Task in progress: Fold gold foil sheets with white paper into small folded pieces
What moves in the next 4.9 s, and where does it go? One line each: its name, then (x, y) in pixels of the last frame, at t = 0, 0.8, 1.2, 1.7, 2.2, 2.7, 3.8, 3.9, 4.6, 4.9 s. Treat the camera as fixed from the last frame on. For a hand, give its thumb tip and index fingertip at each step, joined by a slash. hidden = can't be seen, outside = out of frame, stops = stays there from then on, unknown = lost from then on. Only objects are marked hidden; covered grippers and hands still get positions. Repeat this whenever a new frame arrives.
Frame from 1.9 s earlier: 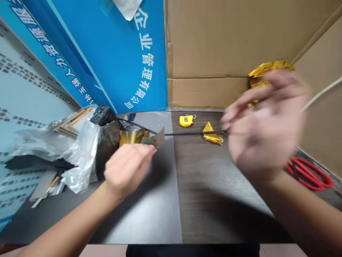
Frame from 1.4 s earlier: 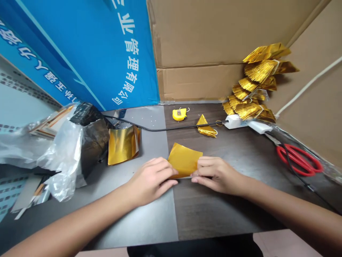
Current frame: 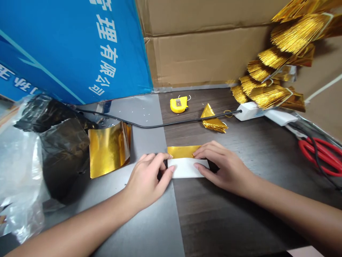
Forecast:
left hand: (172, 167)/(172, 160) (171, 171)/(174, 166) (170, 172)/(174, 163) (171, 172)/(173, 163) (170, 172)/(174, 163) (178, 179)/(184, 163) (178, 178)/(184, 164) (178, 178)/(184, 164) (182, 187)/(183, 164) (184, 196)/(183, 164)
right hand: (197, 163)/(194, 161) (197, 159)/(192, 158) (198, 159)/(194, 162) (198, 159)/(194, 163) (197, 159)/(194, 163) (197, 159)/(192, 162) (201, 165)/(195, 150) (201, 165)/(194, 151) (180, 201)/(181, 163) (203, 205)/(198, 171)

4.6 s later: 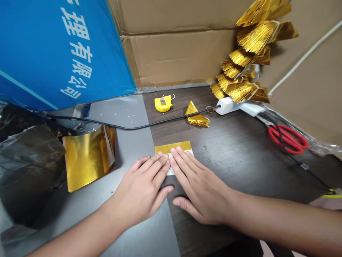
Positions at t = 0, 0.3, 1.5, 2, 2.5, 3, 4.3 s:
gold foil sheet with white backing: (174, 157) (174, 159) (172, 159) (173, 164) (174, 171) (177, 176) (179, 179)
left hand: (171, 185)/(172, 162) (174, 194)/(171, 162) (170, 218)/(169, 175) (166, 204)/(169, 187) (171, 205)/(171, 190) (165, 183)/(167, 173) (171, 186)/(163, 176)
right hand: (171, 199)/(169, 162) (193, 200)/(186, 167) (178, 202)/(180, 165) (184, 200)/(175, 174) (188, 201)/(178, 182) (189, 182)/(184, 170) (188, 184)/(190, 173)

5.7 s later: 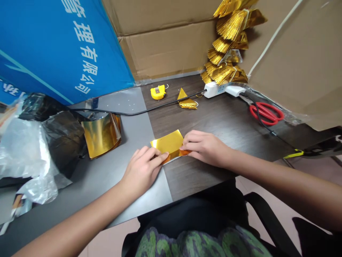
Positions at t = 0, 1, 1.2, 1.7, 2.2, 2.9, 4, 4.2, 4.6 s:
left hand: (164, 159)/(168, 154) (161, 166)/(167, 158) (160, 167)/(167, 158) (158, 169)/(166, 159) (157, 168)/(165, 159) (154, 169)/(167, 158) (149, 162)/(160, 161) (154, 167)/(162, 160) (163, 175)/(165, 161)
right hand: (183, 151)/(182, 152) (191, 154)/(181, 153) (191, 154)/(180, 153) (191, 156)/(182, 152) (191, 157)/(181, 152) (180, 172)/(174, 156) (176, 178)/(169, 158) (176, 177)/(168, 158) (178, 175)/(168, 157)

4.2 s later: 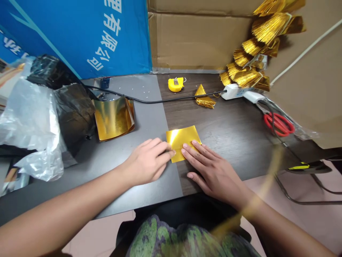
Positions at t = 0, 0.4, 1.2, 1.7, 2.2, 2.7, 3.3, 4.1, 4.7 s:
gold foil sheet with white backing: (184, 143) (183, 142) (182, 142) (194, 137) (186, 138) (185, 140) (201, 177) (185, 148) (186, 141)
left hand: (168, 158)/(176, 153) (176, 168)/(179, 155) (177, 171)/(178, 155) (176, 168)/(177, 154) (178, 170)/(180, 150) (177, 171)/(181, 154) (163, 151)/(174, 145) (167, 151)/(172, 152) (170, 142)/(169, 144)
right hand: (189, 172)/(182, 152) (190, 170)/(181, 151) (180, 167)/(177, 144) (190, 155)/(187, 136) (202, 148)/(198, 131) (187, 173)/(181, 150) (217, 176)/(213, 178) (177, 142)/(173, 133) (186, 140)/(180, 147)

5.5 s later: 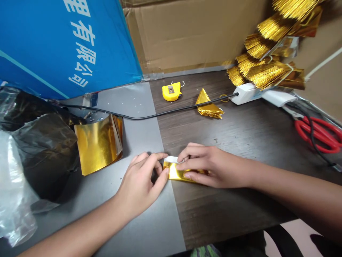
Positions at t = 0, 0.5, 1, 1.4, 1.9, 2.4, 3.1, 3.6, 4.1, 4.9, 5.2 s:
left hand: (166, 168)/(168, 158) (165, 168)/(166, 159) (165, 167)/(164, 164) (165, 171)/(166, 169) (164, 171)/(166, 169) (164, 171)/(166, 169) (163, 170)/(163, 175) (163, 172)/(172, 167) (165, 174)/(173, 170) (165, 177)/(173, 170) (169, 179)/(173, 169)

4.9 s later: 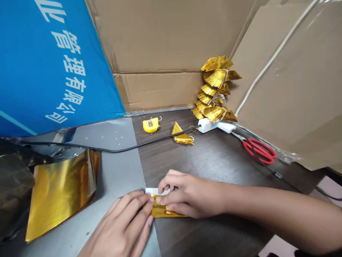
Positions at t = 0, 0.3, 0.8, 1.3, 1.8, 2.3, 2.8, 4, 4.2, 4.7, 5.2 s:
gold foil sheet with white backing: (166, 203) (167, 204) (167, 204) (169, 202) (170, 201) (169, 201) (170, 200) (174, 204) (172, 205) (172, 209) (172, 210)
left hand: (146, 216)/(155, 204) (151, 218)/(155, 205) (150, 219)/(154, 202) (153, 224)/(153, 201) (153, 222)/(154, 199) (154, 222)/(155, 203) (155, 222)/(158, 200) (157, 203)/(163, 199) (157, 206)/(163, 202) (158, 223)/(163, 207) (160, 224)/(165, 207)
right hand: (167, 208)/(158, 206) (168, 209)/(159, 208) (174, 211)/(164, 211) (195, 206)/(185, 212) (188, 193)/(185, 200) (183, 200)/(183, 198) (184, 197)/(187, 199) (197, 226)/(179, 209) (193, 219)/(178, 207) (196, 205)/(181, 219) (194, 196)/(182, 220)

